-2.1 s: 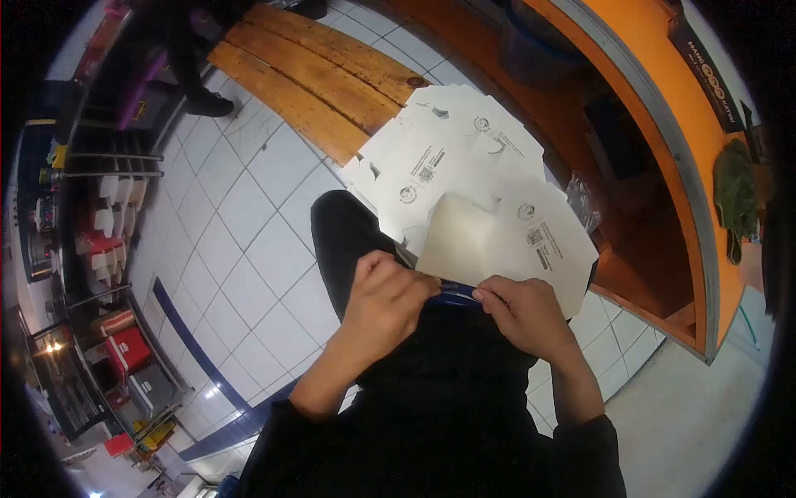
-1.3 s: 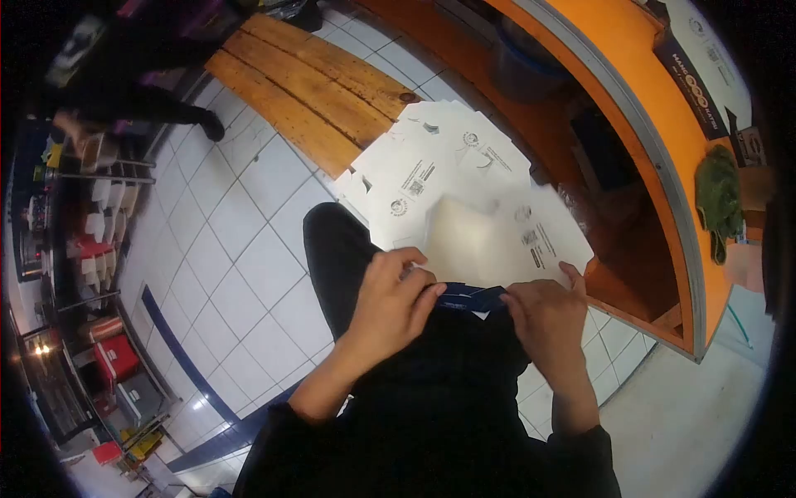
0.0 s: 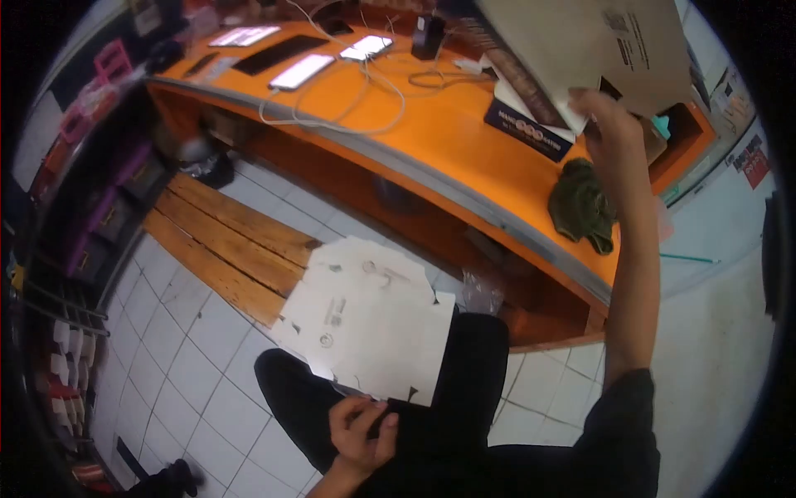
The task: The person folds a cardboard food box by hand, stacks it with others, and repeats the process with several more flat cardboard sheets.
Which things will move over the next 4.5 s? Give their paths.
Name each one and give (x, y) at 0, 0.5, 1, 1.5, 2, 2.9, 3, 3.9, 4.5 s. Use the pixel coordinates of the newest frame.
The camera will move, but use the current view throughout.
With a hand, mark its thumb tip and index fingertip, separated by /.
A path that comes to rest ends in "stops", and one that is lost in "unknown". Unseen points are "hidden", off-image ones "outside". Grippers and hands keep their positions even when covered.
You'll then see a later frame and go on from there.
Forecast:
navy and white cardboard food box: (572, 56) (550, 94) (533, 107) stops
navy and white cardboard food box: (371, 324) (371, 324) (363, 324) (355, 333) (358, 335) (369, 373) (393, 368) (408, 370) (391, 367)
left hand: (390, 413)/(382, 404) (381, 407)/(376, 398) (326, 385)/(326, 378) (359, 396)/(358, 390) (372, 380)/(373, 366) (408, 433)/(404, 411) (400, 417)/(390, 392) (397, 411)/(384, 388) (400, 411)/(370, 378)
right hand: (587, 122)/(577, 102) (573, 142)/(558, 132) (374, 392)/(373, 362) (391, 372)/(393, 381) (386, 384)/(381, 365) (409, 354)/(394, 342) (401, 366)/(384, 355) (403, 382)/(394, 360) (395, 378)/(389, 356)

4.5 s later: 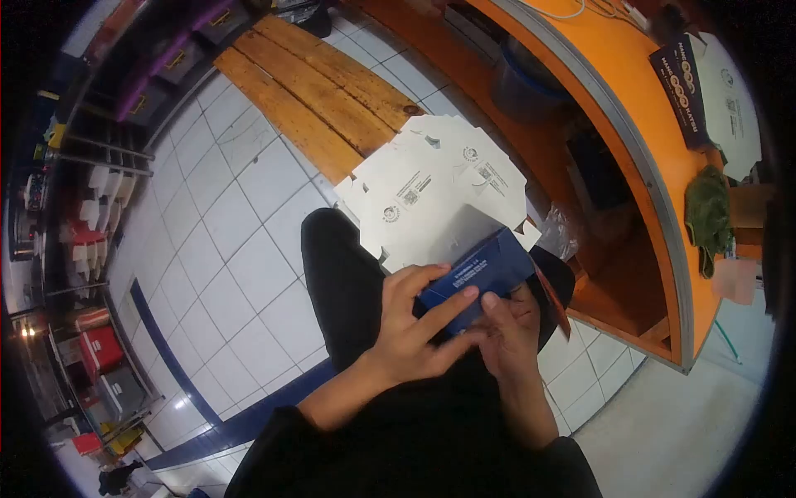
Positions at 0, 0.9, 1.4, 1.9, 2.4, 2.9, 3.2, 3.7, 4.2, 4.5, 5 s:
navy and white cardboard food box: (488, 280) (474, 275) (478, 262) (485, 270) (491, 247) (556, 207) hidden hidden (715, 81) stops
navy and white cardboard food box: (438, 199) (438, 199) (438, 199) (438, 199) (438, 199) (438, 199) (438, 199) (438, 199) (438, 199) (438, 218) (434, 218)
left hand: (473, 337)/(465, 287) (418, 292)/(418, 270) (417, 293)/(410, 282) (423, 306)/(420, 293) (440, 292)/(433, 284) (467, 324)/(478, 319) (464, 331)/(470, 310) (469, 328)/(475, 306) (398, 275)/(396, 257) (388, 272)/(388, 261) (406, 279)/(410, 263)
right hand: (488, 296)/(486, 266) (461, 349)/(451, 326) (477, 304)/(481, 310) (467, 319)/(475, 317) (511, 296)/(511, 299) (513, 321)/(511, 300) (743, 190)/(745, 175) (745, 178)/(740, 161) (529, 274)/(531, 253) (432, 303)/(443, 293) (457, 282)/(453, 285)

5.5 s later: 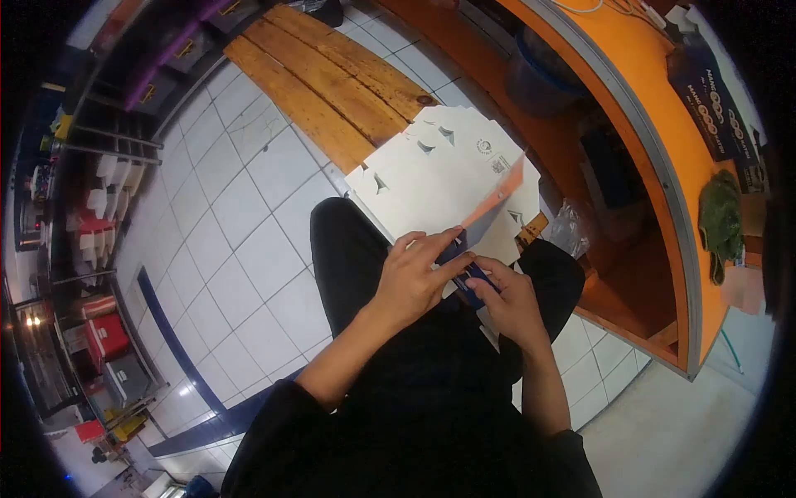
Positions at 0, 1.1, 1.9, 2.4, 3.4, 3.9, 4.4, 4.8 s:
navy and white cardboard food box: (485, 224) (475, 262) (518, 272) (467, 281) (403, 297) (440, 288) (483, 277) (497, 271)
left hand: (448, 270)/(467, 255) (470, 372)/(495, 338) (478, 296)/(491, 264) (481, 329)/(472, 283) (412, 301)/(411, 259) unknown
right hand: (472, 281)/(471, 262) (528, 254)/(513, 231) (501, 272)/(500, 241) (489, 262)/(498, 237) (468, 325)/(461, 318) unknown

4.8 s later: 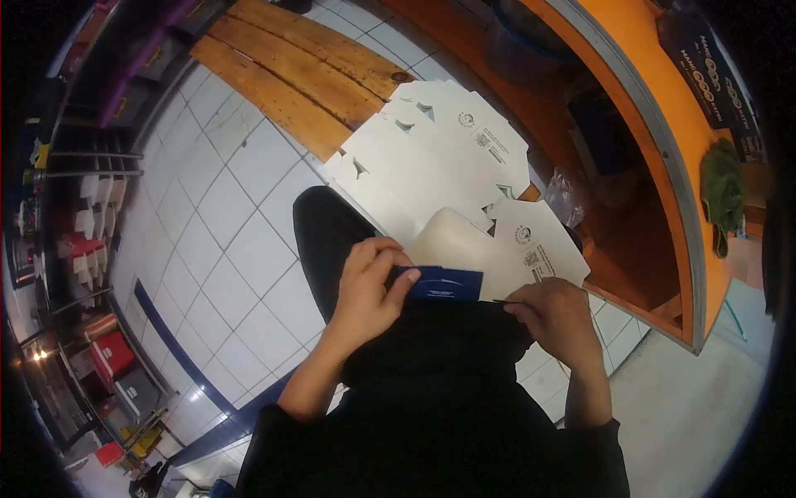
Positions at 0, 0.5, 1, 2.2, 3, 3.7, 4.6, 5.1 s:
navy and white cardboard food box: (488, 255) (527, 223) (706, 65) hidden hidden hidden hidden hidden
bunch of flat white and navy cardboard box sheets: (425, 168) (425, 168) (425, 168) (425, 168) (424, 176) (451, 186) (472, 193) (452, 187)
left hand: (414, 277)/(409, 268) (479, 301)/(481, 296) (477, 335)/(475, 327) (367, 255)/(367, 246) (407, 245)/(396, 236) (380, 227)/(375, 218) (379, 214)/(377, 206) (393, 210)/(388, 203)
right hand: (507, 308)/(512, 305) (522, 302)/(523, 300) (721, 241)/(730, 218) (401, 253)/(412, 213) (504, 153)/(518, 135) (560, 185)/(552, 153) (550, 220)/(562, 194) (449, 267)/(448, 231)

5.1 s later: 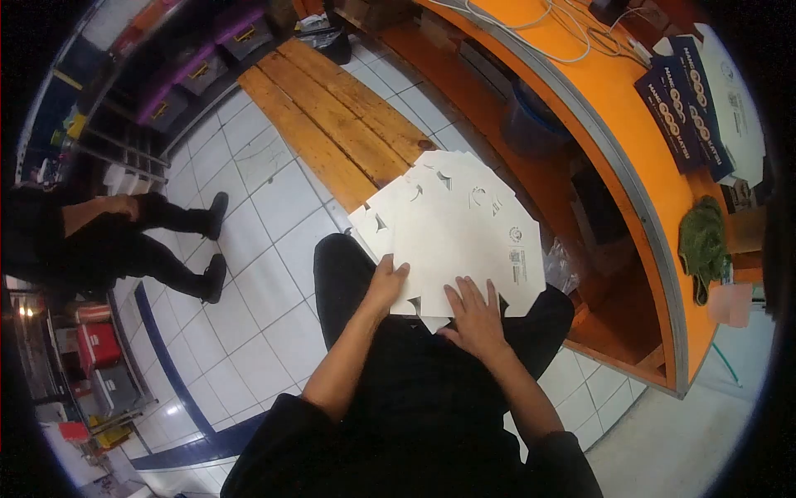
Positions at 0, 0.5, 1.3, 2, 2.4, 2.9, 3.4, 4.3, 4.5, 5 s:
bunch of flat white and navy cardboard box sheets: (460, 249) (454, 252) (454, 249) (470, 233) (476, 280) (472, 290) (442, 246) (437, 240) stops
left hand: (406, 263)/(402, 258) (403, 310)/(399, 281) (399, 291)/(397, 286) (436, 296)/(441, 296) (393, 280)/(354, 240) (383, 272)/(377, 261) (376, 258)/(374, 253) (436, 289)/(430, 286) (433, 280)/(430, 274) (426, 287)/(425, 277)
right hand: (451, 318)/(454, 287) (444, 292)/(447, 288) (476, 308)/(472, 295) (462, 326)/(503, 283) (525, 312)/(531, 291) (519, 286)/(515, 276) (469, 315)/(469, 288) (473, 295)/(475, 285) (489, 319)/(488, 286) (502, 308)/(500, 293)

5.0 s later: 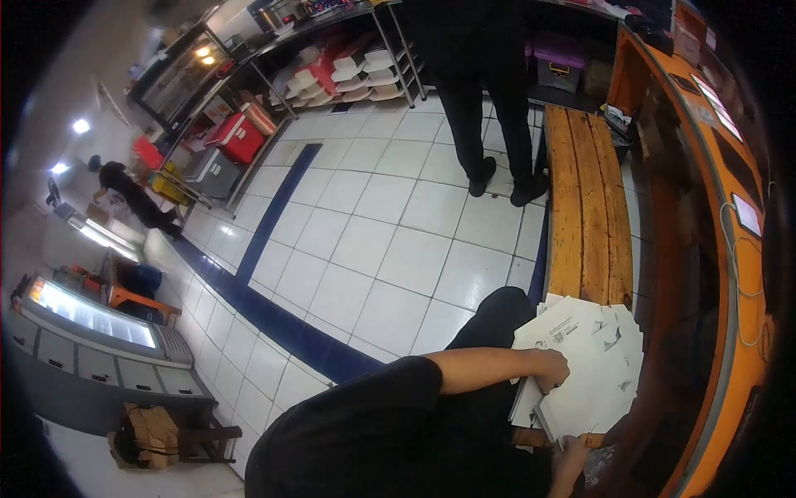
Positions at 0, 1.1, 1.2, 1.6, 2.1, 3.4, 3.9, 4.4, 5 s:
bunch of flat white and navy cardboard box sheets: (582, 367) (567, 378) (564, 384) (575, 396) (586, 391) (574, 378) (573, 381) (573, 381) (589, 374)
left hand: (541, 390)/(546, 383) (544, 326)/(535, 313) (545, 336)/(539, 327) (561, 367)/(563, 366) (575, 352)/(574, 354) (520, 413)/(521, 403) (515, 430)/(512, 420) (517, 427)/(513, 418) (571, 407)/(587, 396)
right hand: (558, 451)/(568, 441) (575, 424)/(593, 434) (571, 430)/(588, 438) (576, 438)/(590, 444) (580, 450)/(593, 440) (528, 436)/(552, 420) (526, 437)/(546, 427) (535, 442)/(539, 444) (563, 443)/(564, 434)

